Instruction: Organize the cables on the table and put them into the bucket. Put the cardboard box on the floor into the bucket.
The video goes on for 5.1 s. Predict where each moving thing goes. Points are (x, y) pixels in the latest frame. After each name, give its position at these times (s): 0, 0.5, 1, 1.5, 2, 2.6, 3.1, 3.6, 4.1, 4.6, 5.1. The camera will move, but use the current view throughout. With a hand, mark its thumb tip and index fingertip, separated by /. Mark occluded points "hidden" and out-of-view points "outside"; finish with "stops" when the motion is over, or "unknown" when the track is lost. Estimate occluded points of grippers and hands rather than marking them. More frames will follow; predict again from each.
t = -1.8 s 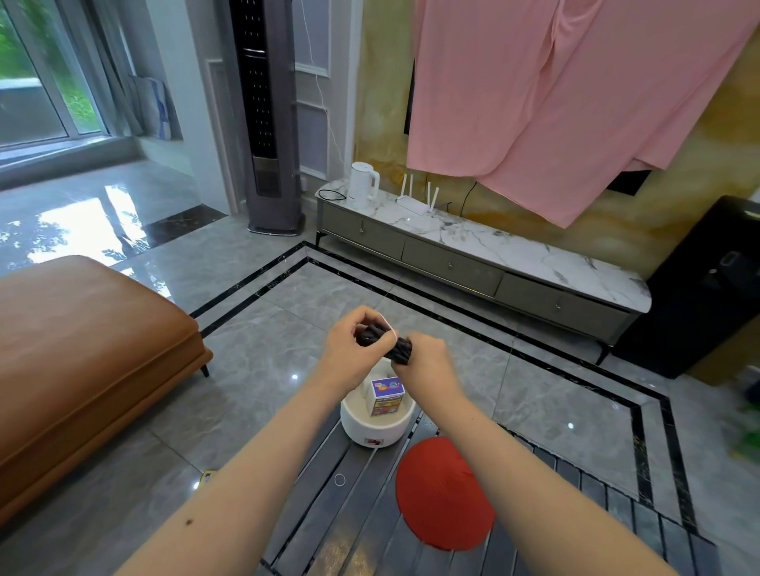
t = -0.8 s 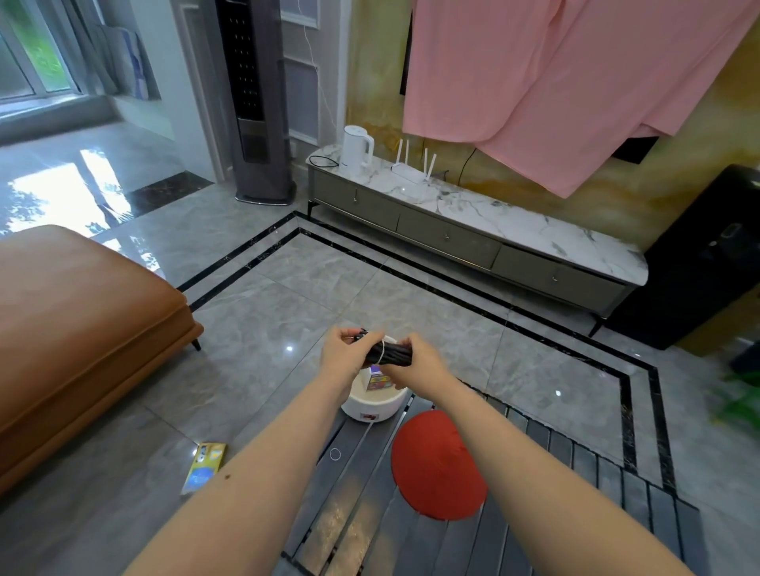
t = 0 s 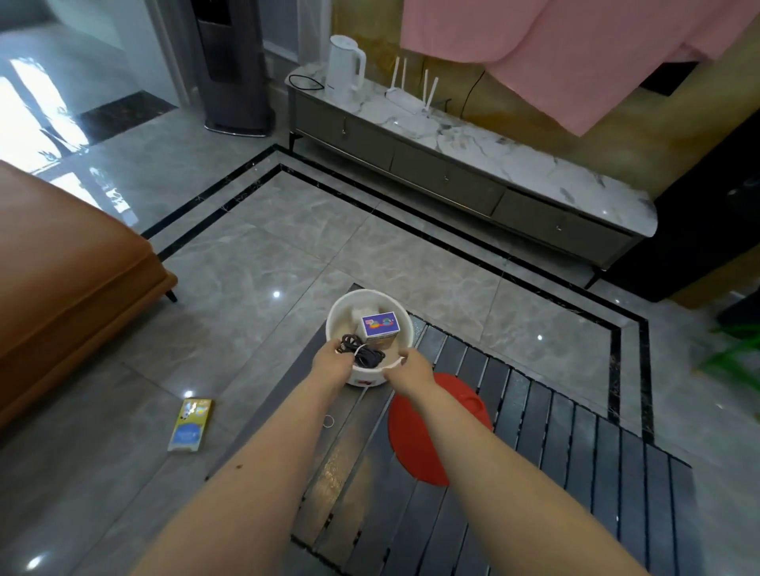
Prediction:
yellow cardboard box: (190, 424) (190, 424) (190, 424) (190, 424) (190, 424) (190, 424) (190, 424) (190, 424) (191, 423) (158, 449) (101, 409)
long black USB cable: hidden hidden outside outside outside outside outside (198, 500) (191, 487) (161, 518) (83, 511)
left hand: (349, 358)/(342, 345) (304, 414)/(302, 400) (159, 528)/(165, 507) (74, 544)/(84, 525) outside/(113, 573) outside outside (170, 472)/(153, 474) (171, 441)/(175, 437) (140, 472)/(150, 464) (62, 437)/(81, 426)
right hand: (387, 368)/(397, 351) (331, 407)/(339, 390) (210, 497)/(218, 471) (123, 527)/(136, 504) (131, 554)/(138, 541) outside outside (187, 466)/(185, 464) (194, 434)/(205, 423) (169, 452)/(173, 440) (112, 412)/(126, 399)

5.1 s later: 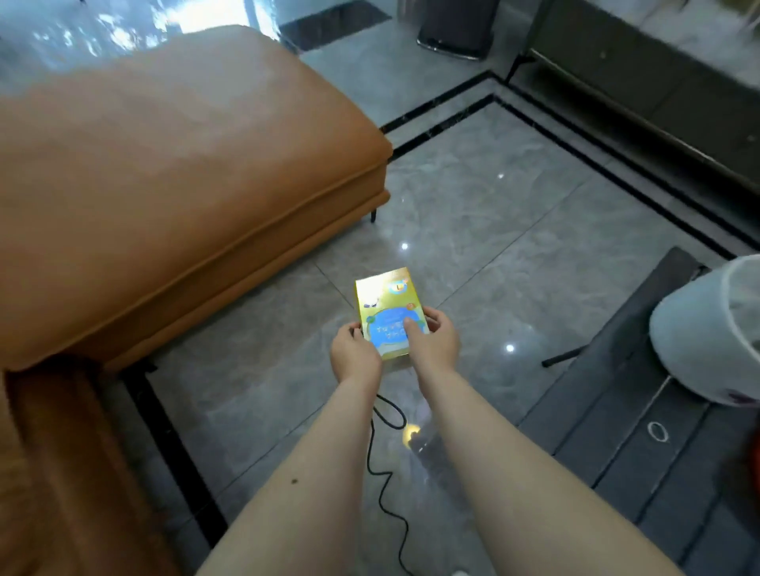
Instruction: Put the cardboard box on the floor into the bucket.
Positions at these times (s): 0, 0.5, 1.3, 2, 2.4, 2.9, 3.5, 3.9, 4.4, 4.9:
bundled black cable with white band: hidden hidden (746, 372) (746, 372) (746, 372) (746, 372) (746, 372) (751, 347) (737, 328) (737, 328)
yellow cardboard box: (391, 312) (545, 236) outside outside outside outside outside outside outside outside
long black USB cable: (378, 430) (492, 443) (651, 389) (739, 359) (712, 345) (717, 343) (723, 341) (741, 351) outside hidden
left hand: (350, 330)/(362, 324) (483, 245)/(494, 243) outside outside (750, 339)/(727, 332) (718, 343)/(699, 342) (732, 330)/(721, 333) outside/(758, 311) outside outside
right hand: (407, 321)/(416, 309) (594, 233)/(600, 227) outside outside outside outside outside outside outside outside

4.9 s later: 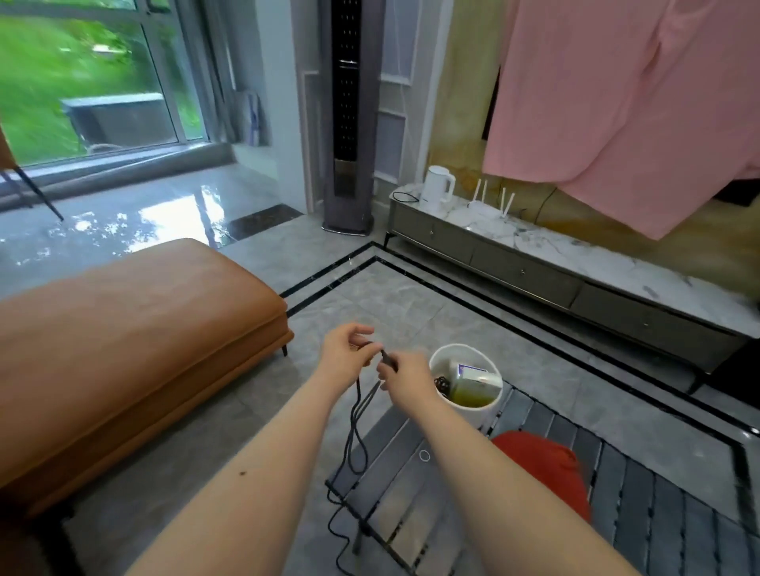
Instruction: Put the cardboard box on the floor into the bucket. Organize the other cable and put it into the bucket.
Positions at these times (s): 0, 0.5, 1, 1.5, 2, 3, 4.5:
long black USB cable: (355, 428) (304, 378) (227, 313) (252, 293) (281, 319) (319, 296) (301, 286)
left hand: (378, 344)/(372, 332) (285, 288)/(277, 287) (218, 324)/(232, 314) (241, 299)/(256, 329) (186, 329)/(189, 353) (259, 317)/(268, 321) (268, 334)/(284, 327)
right hand: (379, 366)/(374, 373) (295, 323)/(293, 331) (219, 230)/(207, 248) (239, 201)/(227, 214) (353, 224)/(349, 221) (342, 283)/(344, 282) (303, 274)/(286, 287)

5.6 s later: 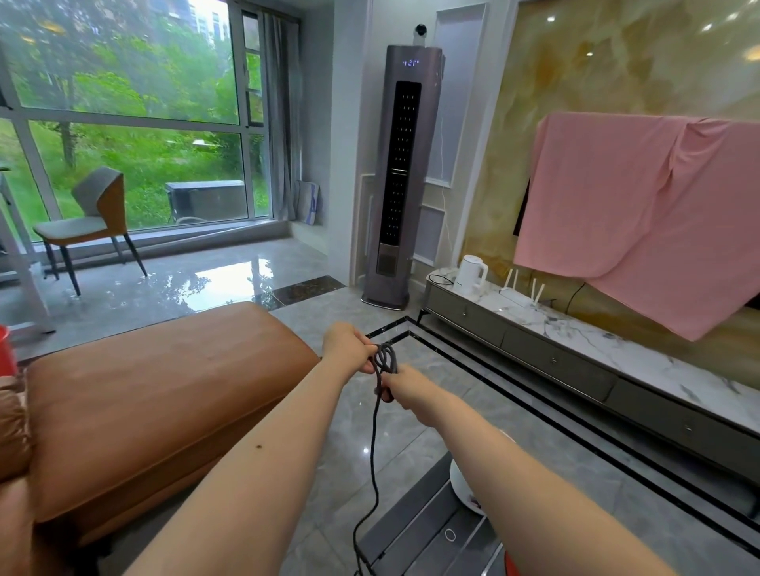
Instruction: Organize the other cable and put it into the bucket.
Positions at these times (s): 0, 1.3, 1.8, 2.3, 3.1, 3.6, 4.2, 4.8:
long black USB cable: (384, 368) (395, 369) (384, 367) (386, 369) (405, 362) (394, 381) (383, 395) (404, 375)
left hand: (374, 347)/(373, 350) (356, 383)/(351, 382) (368, 357)/(365, 354) (372, 357)/(375, 352) (354, 416)/(357, 415) (360, 366)/(364, 366) (365, 371)/(360, 363) (361, 428)/(359, 433)
right hand: (386, 374)/(378, 382) (393, 374)/(389, 378) (368, 377)/(372, 378) (374, 383)/(377, 380) (389, 363)/(386, 363) (383, 388)/(389, 393) (369, 406)/(376, 407) (387, 378)/(386, 379)

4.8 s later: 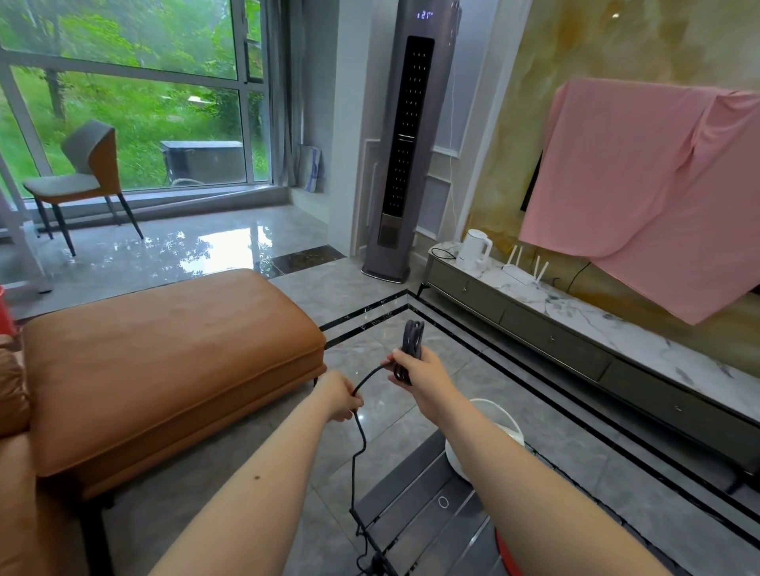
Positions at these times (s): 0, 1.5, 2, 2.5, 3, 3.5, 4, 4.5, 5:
long black USB cable: (408, 349) (398, 367) (409, 348) (412, 372) (395, 372) (410, 363) (410, 363) (407, 375) (405, 379)
left hand: (362, 401)/(360, 406) (387, 338)/(385, 344) (377, 409)/(378, 412) (367, 369)/(363, 372) (378, 354)/(377, 354) (371, 422)/(383, 412) (369, 396)/(359, 395) (377, 358)/(374, 352) (377, 363)/(384, 356)
right hand: (391, 352)/(391, 354) (383, 376)/(391, 378) (392, 351)/(392, 352) (407, 387)/(411, 386) (378, 392)/(387, 388) (392, 370)/(395, 370) (393, 368)/(397, 371) (397, 387)/(401, 387) (386, 389)/(394, 390)

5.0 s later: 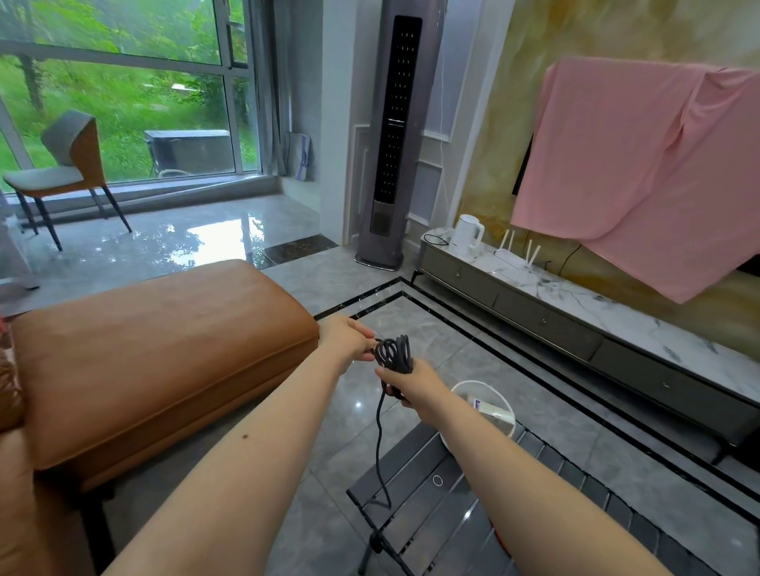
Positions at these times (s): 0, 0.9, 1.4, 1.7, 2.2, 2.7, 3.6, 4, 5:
long black USB cable: (394, 360) (415, 346) (410, 348) (395, 351) (390, 357) (405, 354) (395, 363) (405, 362) (423, 352)
left hand: (367, 346)/(373, 338) (372, 390)/(369, 390) (362, 352)/(361, 351) (367, 336)/(367, 338) (358, 332)/(363, 322) (350, 338)/(337, 336) (378, 346)/(380, 348) (385, 334)/(388, 341) (370, 372)/(366, 371)
right hand: (376, 371)/(383, 371) (396, 353)/(397, 350) (398, 359)/(402, 356) (383, 361)/(386, 358) (375, 363)/(378, 362) (392, 363)/(394, 362) (376, 382)/(378, 372) (384, 375)/(390, 365) (399, 355)/(405, 356)

